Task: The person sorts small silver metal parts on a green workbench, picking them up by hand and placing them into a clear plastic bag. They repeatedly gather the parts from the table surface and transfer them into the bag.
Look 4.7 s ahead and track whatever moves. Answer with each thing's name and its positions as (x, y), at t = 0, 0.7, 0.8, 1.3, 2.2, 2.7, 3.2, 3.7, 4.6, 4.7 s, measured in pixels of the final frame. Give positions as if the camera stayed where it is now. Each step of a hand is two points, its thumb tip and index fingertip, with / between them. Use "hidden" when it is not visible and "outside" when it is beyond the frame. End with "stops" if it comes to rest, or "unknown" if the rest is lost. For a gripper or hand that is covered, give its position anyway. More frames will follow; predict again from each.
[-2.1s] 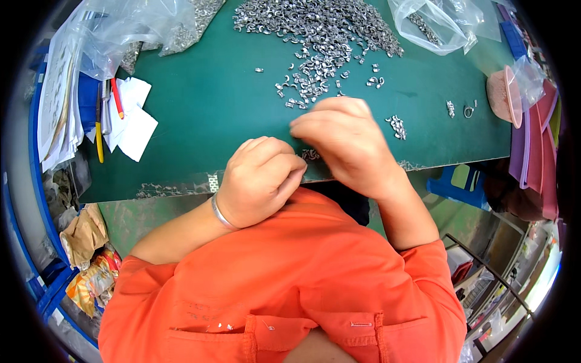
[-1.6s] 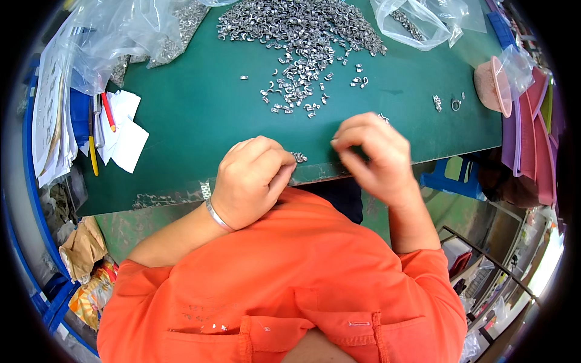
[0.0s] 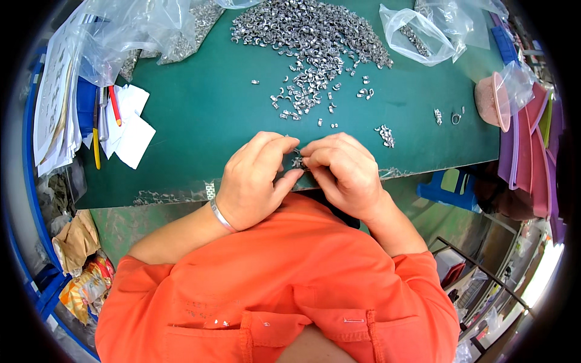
right hand: (316, 158)/(316, 155) (358, 121)/(358, 117) (336, 112)/(339, 108) (356, 115)/(351, 110) (378, 105)/(367, 93) (359, 109)/(353, 104) (353, 111)/(352, 105) (389, 128)/(388, 125) (376, 110)/(380, 103) (384, 108)/(388, 101)

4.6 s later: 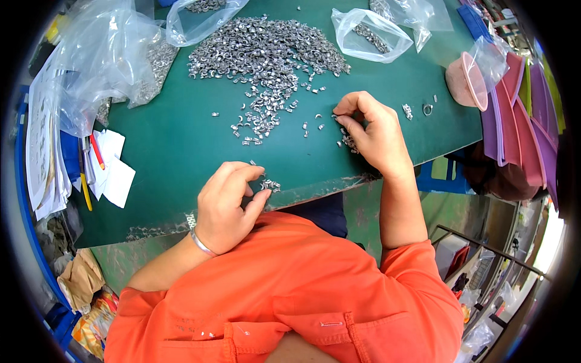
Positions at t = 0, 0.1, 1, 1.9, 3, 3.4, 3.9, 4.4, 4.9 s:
small silver metal part: (306, 133) (306, 133) (306, 133) (306, 133) (293, 142) hidden hidden hidden hidden
right hand: (341, 118)/(343, 111) (349, 114)/(351, 107) (328, 137)/(326, 134) (341, 135)/(339, 132) (302, 146)/(303, 144) (298, 145)/(286, 139) (301, 127)/(301, 121) (316, 116)/(306, 113) (286, 170)/(285, 165)

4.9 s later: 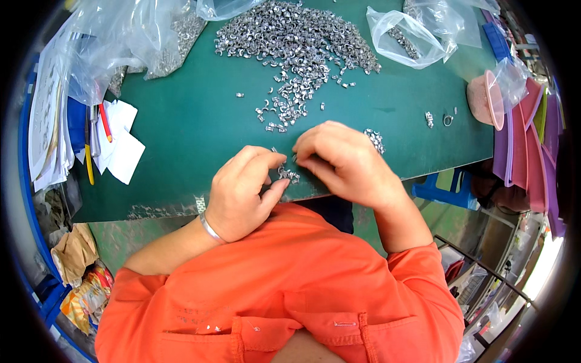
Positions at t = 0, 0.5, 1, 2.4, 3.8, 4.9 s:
left hand: (280, 180)/(282, 159) (278, 179)/(281, 161) (295, 160)/(296, 148) (211, 140)/(221, 129) (277, 186)/(268, 162) (276, 185)/(269, 160)
right hand: (307, 162)/(308, 156) (365, 131)/(364, 126) (302, 145)/(298, 138) (360, 106)/(350, 89) (357, 147)/(356, 138) (333, 127)/(334, 122)

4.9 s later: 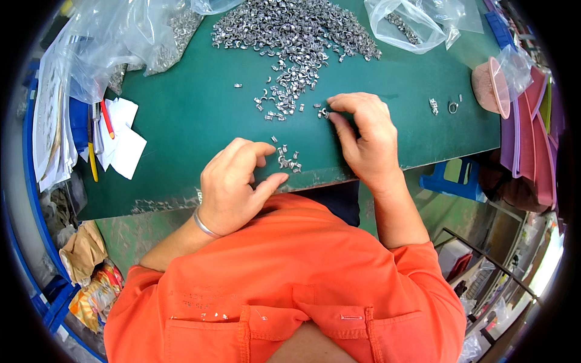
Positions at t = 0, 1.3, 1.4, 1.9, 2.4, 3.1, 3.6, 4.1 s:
right hand: (334, 115)/(334, 110) (339, 116)/(343, 113) (341, 115)/(343, 113) (339, 120)/(339, 117) (368, 118)/(368, 117) (338, 123)/(323, 119) (319, 139)/(321, 134) (299, 136)/(285, 129)

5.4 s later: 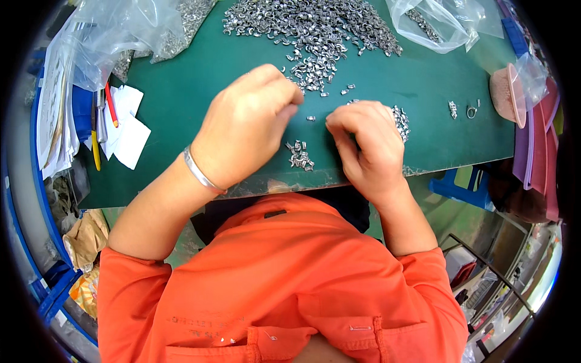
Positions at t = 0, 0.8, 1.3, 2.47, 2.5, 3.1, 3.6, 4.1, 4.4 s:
left hand: (287, 108)/(295, 99) (289, 102)/(299, 96) (313, 115)/(322, 109) (335, 103)/(339, 99) (338, 96)/(341, 91) (293, 124)/(299, 119) (300, 158)/(311, 149) (273, 100)/(288, 71) (269, 95)/(289, 74)
right hand: (331, 131)/(329, 123) (335, 138)/(333, 131) (364, 116)/(358, 107) (372, 112)/(375, 106) (372, 112)/(375, 106) (320, 147)/(313, 140) (357, 128)/(358, 117) (330, 125)/(313, 105) (366, 123)/(348, 98)

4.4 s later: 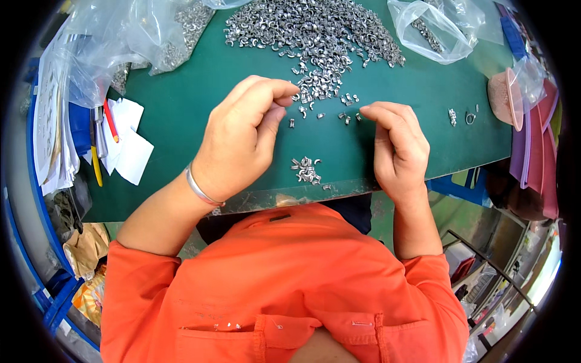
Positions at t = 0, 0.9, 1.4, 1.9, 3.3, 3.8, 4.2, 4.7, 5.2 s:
left hand: (275, 109)/(295, 88) (279, 110)/(292, 90) (289, 118)/(299, 101) (285, 122)/(296, 108) (285, 126)/(296, 110) (284, 123)/(293, 110) stops
right hand: (369, 134)/(353, 112) (334, 148)/(331, 136) (341, 145)/(331, 138) (339, 142)/(331, 138) (333, 123)/(329, 117) (329, 129)/(313, 118) (361, 122)/(347, 109) (328, 138)/(320, 128) (376, 120)/(377, 116)

